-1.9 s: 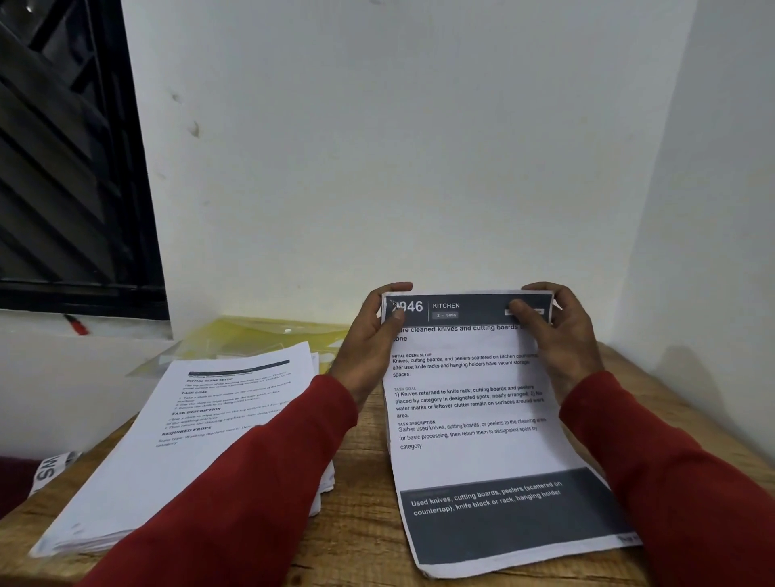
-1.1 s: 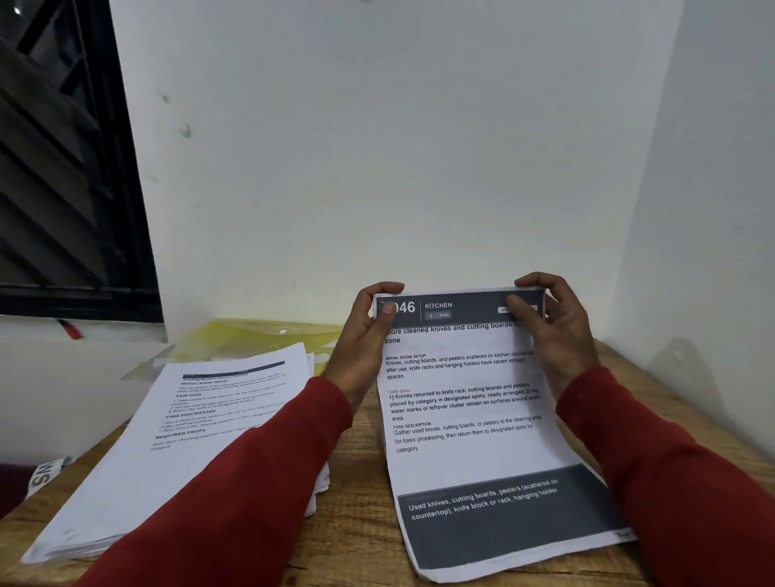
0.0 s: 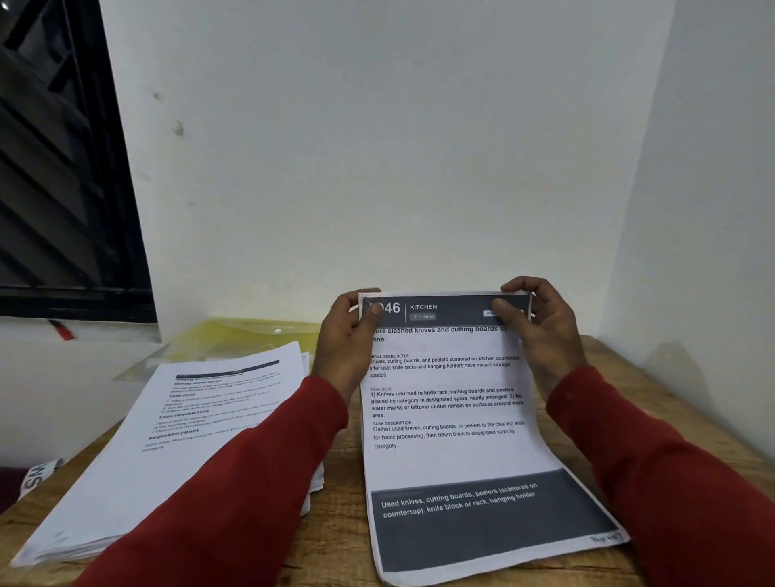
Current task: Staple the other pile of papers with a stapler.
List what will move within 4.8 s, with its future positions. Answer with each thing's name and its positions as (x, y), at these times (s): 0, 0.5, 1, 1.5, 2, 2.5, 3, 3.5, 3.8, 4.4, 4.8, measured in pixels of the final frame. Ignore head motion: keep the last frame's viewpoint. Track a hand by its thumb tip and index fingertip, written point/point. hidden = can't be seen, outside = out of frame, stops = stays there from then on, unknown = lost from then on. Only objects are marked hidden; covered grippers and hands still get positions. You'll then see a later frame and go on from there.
paper packet with dark KITCHEN header: (455, 426) (453, 425) (448, 430) (441, 427) (455, 421) (449, 430) (446, 437) (446, 435) (445, 433) (434, 438) (433, 440)
small blue and silver stapler: hidden hidden hidden hidden hidden hidden (408, 352) (404, 348) (428, 299) (429, 322) (433, 320)
left hand: (376, 306)/(379, 294) (380, 311)/(382, 307) (374, 302)/(377, 308) (363, 297)/(364, 297) (382, 315)/(388, 321) (377, 334)/(378, 334) (376, 359)/(375, 364) (380, 358)/(380, 362) (386, 351)/(385, 352) (376, 335)/(376, 332) (382, 335)/(381, 330)
right hand: (493, 305)/(505, 291) (495, 303)/(497, 299) (494, 307)/(495, 302) (502, 294)/(503, 298) (511, 304)/(512, 307) (504, 321)/(503, 323) (397, 340)/(405, 331) (406, 352)/(400, 351) (426, 312)/(427, 301) (427, 335)/(428, 315) (427, 332)/(430, 313)

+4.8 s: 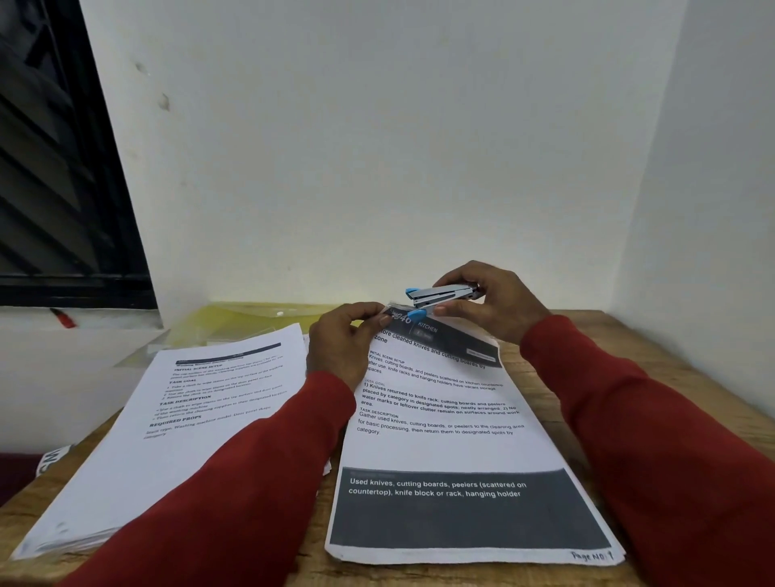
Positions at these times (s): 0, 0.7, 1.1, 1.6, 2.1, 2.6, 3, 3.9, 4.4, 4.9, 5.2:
paper packet with dark KITCHEN header: (443, 421) (442, 420) (445, 426) (445, 428) (445, 429) (441, 428) (439, 427) (440, 428) (442, 429) (447, 435) (446, 438)
small blue and silver stapler: (441, 298) (473, 270) (457, 286) (459, 288) (442, 295) (437, 307) (432, 296) (427, 296) (433, 288) (435, 292) (438, 285)
right hand: (435, 310)/(437, 290) (464, 287)/(480, 268) (459, 288)/(466, 279) (459, 281)/(471, 273) (431, 309)/(450, 263) (423, 323)/(434, 268) (421, 307)/(444, 255) (421, 312)/(423, 282) (422, 300)/(430, 282) (422, 300)/(433, 287) (432, 281)/(435, 274)

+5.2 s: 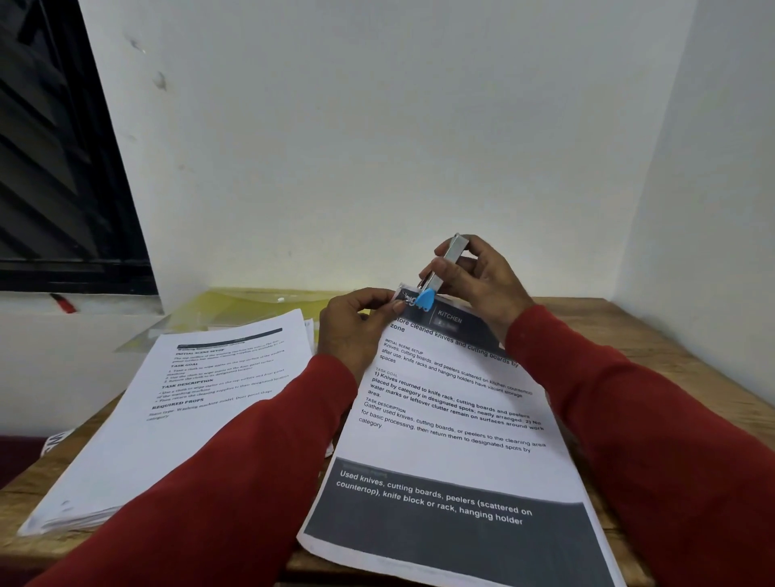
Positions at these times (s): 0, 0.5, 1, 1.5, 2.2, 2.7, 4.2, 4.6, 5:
small blue and silver stapler: (441, 270) (438, 274) (484, 283) (476, 273) (474, 279) (439, 275) stops
right hand: (435, 266)/(438, 258) (427, 278)/(436, 259) (492, 272)/(495, 270) (463, 269)/(469, 262) (456, 274)/(460, 275) (416, 308)/(436, 276) (411, 314)/(415, 296) (408, 312)/(421, 299) (415, 311)/(422, 296)

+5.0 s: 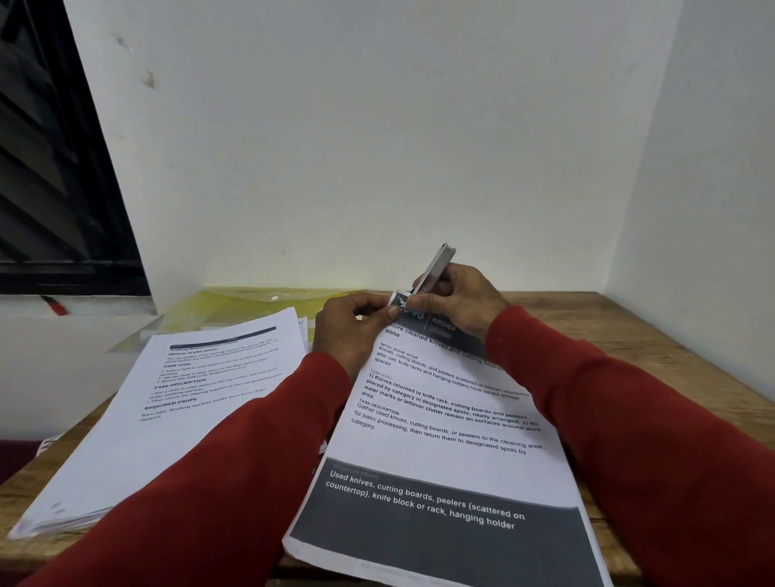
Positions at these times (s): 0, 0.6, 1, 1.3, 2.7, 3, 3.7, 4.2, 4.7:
small blue and silver stapler: (432, 272) (435, 275) (434, 275) (452, 258) (435, 270) (432, 272) (474, 262) (468, 265) (459, 266)
left hand: (397, 308)/(396, 302) (398, 309)/(398, 304) (397, 309)/(396, 303) (397, 311)/(398, 309) (401, 311)/(399, 308) (400, 312)/(401, 308) (399, 316)/(397, 318) (396, 319)/(399, 318) (389, 326)/(397, 312)
right hand: (408, 306)/(415, 292) (408, 308)/(418, 294) (406, 309)/(414, 294) (433, 262)/(437, 260) (407, 308)/(416, 290) (407, 303)/(412, 285) (445, 264)/(453, 260) (440, 269)/(450, 262) (444, 266)/(445, 262)

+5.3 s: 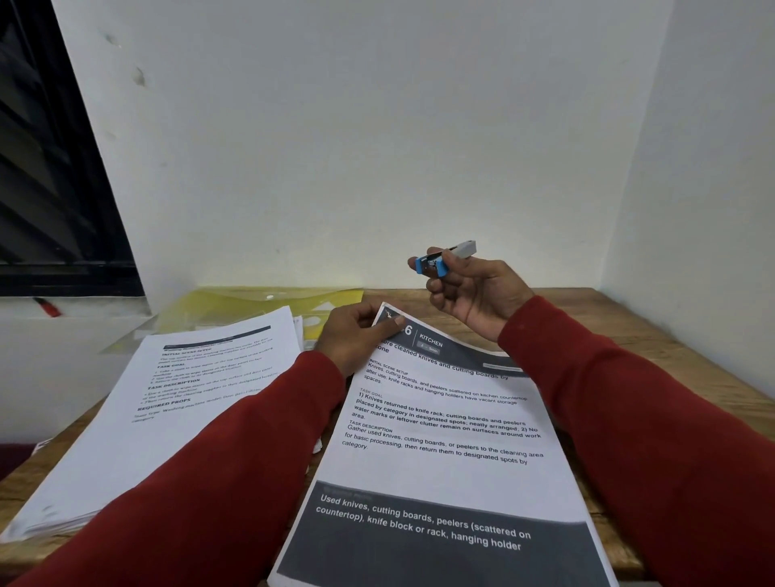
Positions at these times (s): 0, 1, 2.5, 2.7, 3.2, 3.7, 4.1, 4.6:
paper packet with dark KITCHEN header: (436, 442) (435, 445) (280, 374) (232, 377) (227, 389) (231, 392) stops
small blue and silver stapler: (446, 259) (444, 264) (461, 311) (460, 311) (452, 316) (471, 313) (452, 311) (426, 299)
stack of white printed papers: (171, 409) (171, 409) (171, 409) (171, 409) (171, 409) (171, 409) (171, 409) (291, 476)
left hand: (402, 321)/(399, 319) (398, 316)/(399, 321) (219, 248)/(213, 251) (171, 267)/(162, 273) (170, 317)/(167, 320) (138, 313)/(144, 320) (158, 331)/(141, 354) (167, 344)/(147, 359)
right hand: (442, 258)/(434, 257) (438, 266)/(428, 258) (449, 308)/(456, 313) (447, 307)/(454, 310) (449, 323)/(460, 320) (471, 321)/(471, 313) (456, 315)/(462, 308) (408, 301)/(411, 300)

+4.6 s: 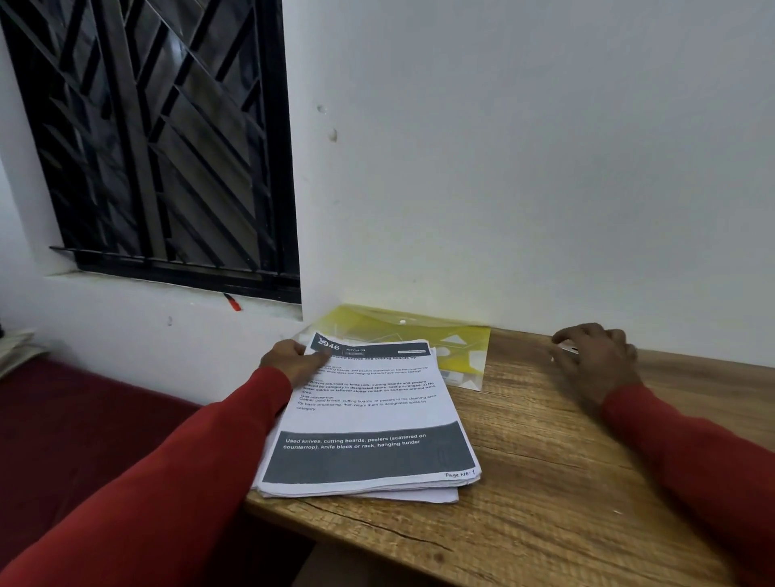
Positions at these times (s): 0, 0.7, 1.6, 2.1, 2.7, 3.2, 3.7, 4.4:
paper packet with dark KITCHEN header: (372, 405) (481, 364) (534, 319) (560, 334) (570, 349) (588, 353) (666, 352) (626, 488)
stack of white printed papers: (406, 495) (365, 450) (437, 280) (472, 296) (481, 313) (481, 400) (599, 428) (537, 478)
white paper packet with circled mark: hidden hidden hidden hidden (472, 306) (482, 324) (416, 277) (536, 356)
left hand: (329, 351)/(312, 360) (419, 284)/(395, 255) (471, 341)/(463, 315) (502, 320)/(504, 315) (483, 329)/(491, 331) (460, 319)/(470, 321) (375, 289)/(380, 288) (483, 342)/(480, 347)
right hand: (547, 350)/(549, 349) (532, 315)/(536, 292) (590, 352)/(592, 320) (614, 356)/(609, 339) (613, 365)/(613, 347) (629, 375)/(632, 350) (695, 370)/(725, 357) (600, 377)/(602, 351)

